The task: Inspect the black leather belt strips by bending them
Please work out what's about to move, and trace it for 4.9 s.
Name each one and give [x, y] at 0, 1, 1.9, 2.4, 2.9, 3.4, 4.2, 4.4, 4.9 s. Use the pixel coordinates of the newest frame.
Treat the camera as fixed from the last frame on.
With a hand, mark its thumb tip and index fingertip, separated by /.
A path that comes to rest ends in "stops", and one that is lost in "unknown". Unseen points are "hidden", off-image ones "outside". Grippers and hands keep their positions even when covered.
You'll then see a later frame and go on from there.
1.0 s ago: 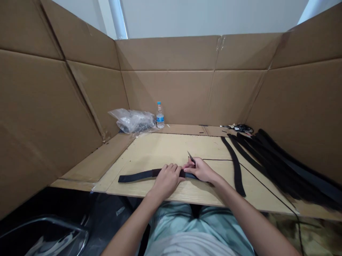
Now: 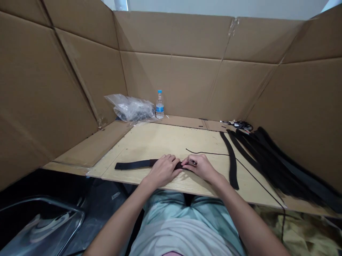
right hand: [183, 166]/[188, 167] [183, 164]/[187, 165] [191, 170]/[191, 168] stops

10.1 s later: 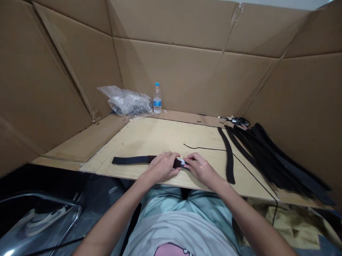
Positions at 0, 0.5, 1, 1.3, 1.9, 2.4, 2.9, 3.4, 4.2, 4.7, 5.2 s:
small metal thread snips: [184, 163] [198, 160] [206, 162] [206, 162] [199, 159] [190, 164] [190, 164] [186, 165] stops
right hand: [187, 165]/[182, 161] [198, 160]/[197, 161] [186, 169]/[181, 162] [185, 168]/[183, 161] [200, 159]/[197, 160] [192, 167]/[188, 162] [192, 166]/[187, 162] [189, 166]/[183, 163] stops

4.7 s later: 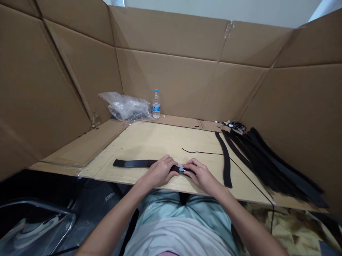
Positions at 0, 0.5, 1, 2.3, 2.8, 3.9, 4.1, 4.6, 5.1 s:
black leather belt strip: [161, 164] [161, 165] [163, 165] [141, 156] [135, 163] [95, 146] [95, 146] [95, 146] hidden
small metal thread snips: [184, 170] [185, 170] [200, 163] [196, 163] [195, 163] [221, 161] [242, 165] [247, 166] [249, 166]
left hand: [178, 173]/[177, 167] [178, 173]/[178, 167] [178, 172]/[179, 170] [134, 166]/[130, 150] [119, 185]/[115, 176] [117, 152]/[114, 148] [177, 163]/[177, 160] [238, 197]/[235, 182] [266, 255]/[266, 254]
right hand: [185, 171]/[181, 168] [187, 172]/[182, 169] [199, 163]/[195, 161] [195, 165]/[193, 164] [193, 167]/[193, 165] [221, 163]/[218, 162] [244, 166]/[242, 167] [264, 166]/[257, 171] [262, 246]/outside

